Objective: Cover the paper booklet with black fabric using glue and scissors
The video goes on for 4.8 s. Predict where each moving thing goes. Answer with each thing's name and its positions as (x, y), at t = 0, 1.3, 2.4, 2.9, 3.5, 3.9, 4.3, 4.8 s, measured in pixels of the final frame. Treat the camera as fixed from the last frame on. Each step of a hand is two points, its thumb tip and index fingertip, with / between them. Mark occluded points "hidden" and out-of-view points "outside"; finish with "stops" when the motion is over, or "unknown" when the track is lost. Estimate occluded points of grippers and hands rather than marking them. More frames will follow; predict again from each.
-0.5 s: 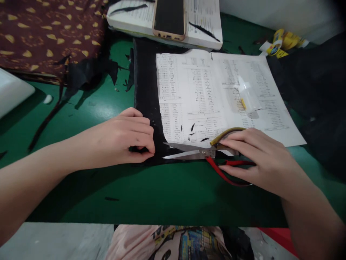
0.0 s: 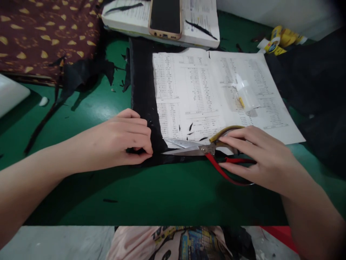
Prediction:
scissors with red and yellow handles: (209, 149) (209, 151) (209, 151) (208, 152) (209, 152) (209, 152) (210, 153) (219, 147)
right hand: (223, 160)/(221, 142) (224, 162)/(222, 144) (227, 160)/(222, 146) (223, 161)/(221, 146) (222, 162)/(220, 148) (224, 161)/(223, 152) (222, 163)/(221, 150) (224, 166)/(231, 143)

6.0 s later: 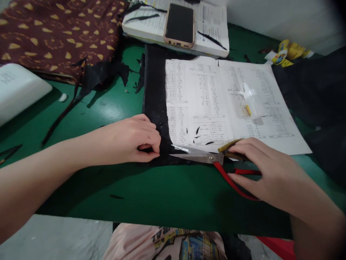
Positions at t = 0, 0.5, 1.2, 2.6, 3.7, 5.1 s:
scissors with red and yellow handles: (217, 158) (212, 157) (209, 155) (251, 124) (238, 131) (235, 124)
left hand: (159, 150)/(150, 156) (159, 151)/(150, 156) (157, 151)/(149, 154) (159, 139)/(139, 141) (172, 158)/(181, 154) (169, 139)/(175, 134)
right hand: (231, 169)/(230, 155) (226, 168)/(224, 154) (223, 167)/(222, 153) (244, 141)/(252, 130) (242, 145)/(251, 132) (241, 141)/(251, 131)

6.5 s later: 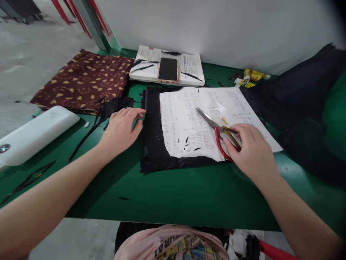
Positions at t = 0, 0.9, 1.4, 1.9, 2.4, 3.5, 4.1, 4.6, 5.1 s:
white glue bottle with yellow label: (225, 117) (225, 117) (225, 117) (225, 117) (225, 117) (195, 138) (195, 139) (204, 133) (205, 132)
left hand: (140, 121)/(146, 114) (147, 122)/(148, 115) (174, 169)/(175, 163) (172, 171)/(178, 160) (170, 178)/(180, 160) (172, 164)/(177, 161) (174, 159)/(177, 155) (178, 158)/(179, 156) (180, 159)/(183, 155)
right hand: (226, 140)/(231, 130) (189, 188)/(180, 168) (190, 187)/(180, 168) (190, 184)/(182, 166) (217, 132)/(213, 123) (192, 133)/(196, 139) (187, 140)/(193, 139) (205, 122)/(204, 135) (209, 120)/(207, 131)

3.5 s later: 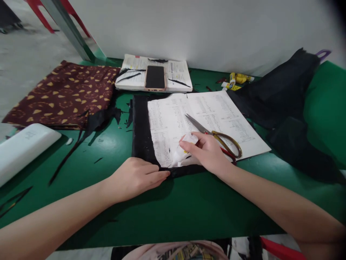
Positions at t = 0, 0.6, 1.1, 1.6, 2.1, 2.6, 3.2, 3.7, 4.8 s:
white glue bottle with yellow label: (185, 147) (184, 148) (194, 142) (194, 140) (189, 144) (184, 150) (185, 152) (188, 152) (202, 174)
left hand: (163, 177)/(168, 173) (165, 170)/(168, 165) (169, 170)/(170, 166) (171, 170)/(175, 165) (172, 170)/(171, 169) (170, 171)/(169, 170) (169, 171)/(168, 172) (169, 171)/(167, 172) (170, 170)/(171, 169)
right hand: (180, 144)/(186, 148) (175, 151)/(183, 148) (192, 131)/(193, 144) (196, 130)/(196, 139) (185, 137)/(189, 143) (176, 150)/(186, 152) (180, 151)/(185, 156) (179, 152)/(185, 156) (192, 176)/(192, 176)

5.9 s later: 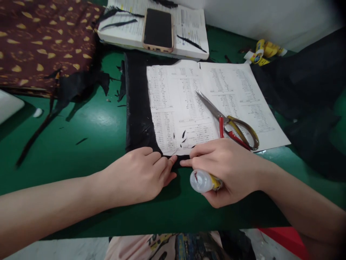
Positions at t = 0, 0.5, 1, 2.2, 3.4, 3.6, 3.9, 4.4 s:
white glue bottle with yellow label: (207, 181) (207, 176) (209, 185) (259, 145) (144, 141) (142, 143) (134, 147) (145, 143)
left hand: (174, 172)/(176, 157) (175, 173)/(174, 159) (174, 170)/(174, 159) (128, 176)/(123, 165) (126, 171)/(121, 174) stops
right hand: (203, 184)/(202, 181) (206, 176)/(194, 169) (206, 191)/(207, 186) (259, 135)/(244, 135) (130, 145)/(145, 148) (129, 149)/(142, 150) (125, 156)/(130, 152) (136, 151)/(139, 149)

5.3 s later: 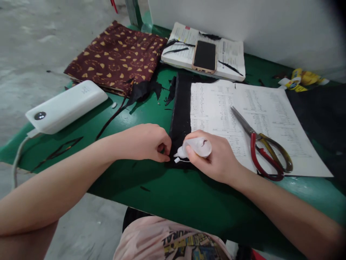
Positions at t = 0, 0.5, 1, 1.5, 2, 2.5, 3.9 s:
white glue bottle with yellow label: (196, 148) (211, 188) (195, 191) (192, 185) (194, 178) (196, 183) (340, 146)
left hand: (166, 158)/(165, 159) (166, 158)/(160, 156) (169, 154)/(160, 155) (168, 153)/(152, 151) (169, 153)/(165, 154) (167, 161)/(167, 160) (187, 153)/(189, 149)
right hand: (188, 149)/(186, 146) (198, 185)/(187, 175) (194, 187)/(180, 184) (195, 182)/(179, 175) (199, 174)/(180, 170) (200, 178)/(181, 174) (294, 151)/outside

